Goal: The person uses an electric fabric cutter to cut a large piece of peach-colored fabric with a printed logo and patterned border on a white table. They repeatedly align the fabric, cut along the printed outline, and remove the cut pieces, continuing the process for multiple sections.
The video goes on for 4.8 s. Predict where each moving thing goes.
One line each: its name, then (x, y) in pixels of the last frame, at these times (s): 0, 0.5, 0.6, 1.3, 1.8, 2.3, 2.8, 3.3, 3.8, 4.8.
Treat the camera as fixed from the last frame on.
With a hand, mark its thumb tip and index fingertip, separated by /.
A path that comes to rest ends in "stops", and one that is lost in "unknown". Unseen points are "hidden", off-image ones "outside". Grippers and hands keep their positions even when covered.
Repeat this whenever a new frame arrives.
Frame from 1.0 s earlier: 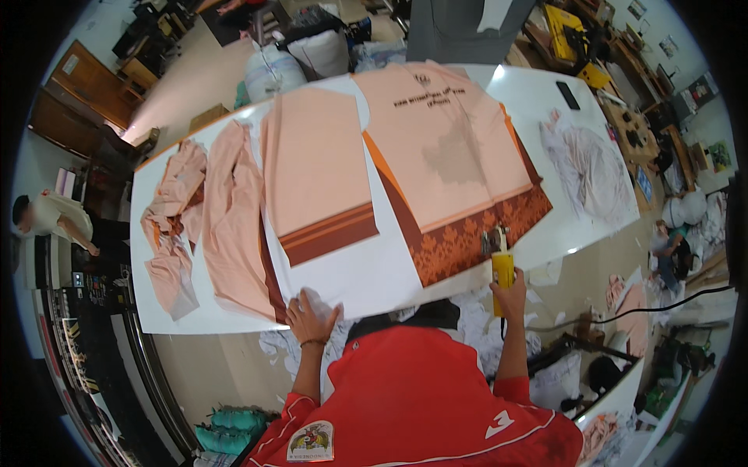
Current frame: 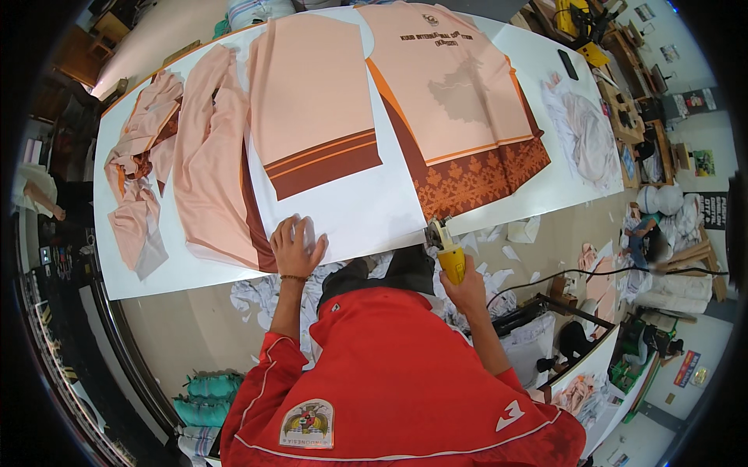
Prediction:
yellow electric fabric cutter: (450, 257) (448, 246) (447, 240) (428, 175) (409, 124) (397, 91) (388, 72) (389, 69) (446, 122) (493, 189)
large peach printed fabric sheet: (327, 117) (327, 117) (327, 117) (327, 117) (327, 117) (327, 117) (327, 117) (319, 119) (319, 104) (331, 169)
left hand: (320, 237)/(306, 219) (320, 238)/(306, 221) (320, 238)/(306, 221) (323, 239)/(308, 223) (323, 240)/(309, 225) (324, 241)/(309, 228) (324, 241)/(311, 230) (309, 231)/(305, 225) (278, 147)/(254, 134) (318, 153)/(289, 126)
right hand: (442, 272)/(461, 258) (441, 261)/(458, 246) (439, 255)/(457, 241) (424, 196)/(442, 185) (407, 144)/(425, 132) (394, 108)/(413, 98) (384, 85)/(405, 79) (387, 83)/(400, 80) (436, 134)/(441, 132) (485, 199)/(494, 193)

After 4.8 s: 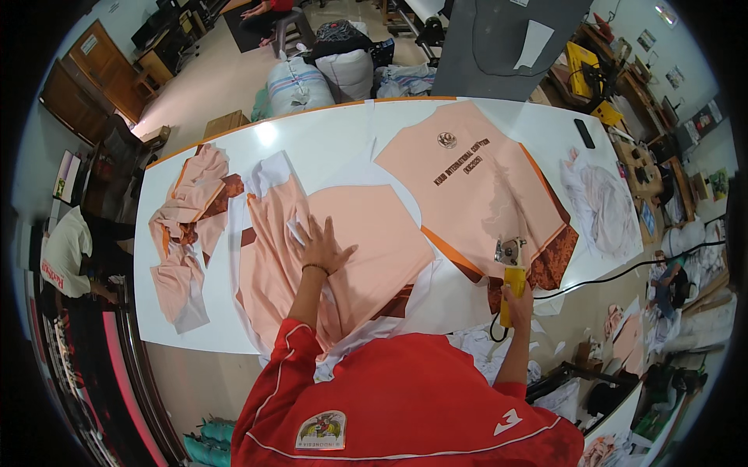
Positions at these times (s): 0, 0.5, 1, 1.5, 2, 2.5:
yellow electric fabric cutter: (513, 277) (480, 289) (447, 278) (442, 253) (445, 243) (445, 221)
large peach printed fabric sheet: (365, 257) (368, 255) (365, 245) stops
left hand: (353, 247)/(326, 219) (410, 292)/(406, 278) (375, 282)/(370, 272) stops
right hand: (505, 287)/(514, 281) (472, 306)/(483, 296) (439, 296)/(460, 286) (433, 270)/(454, 260) (438, 260)/(457, 252) (443, 237)/(459, 224)

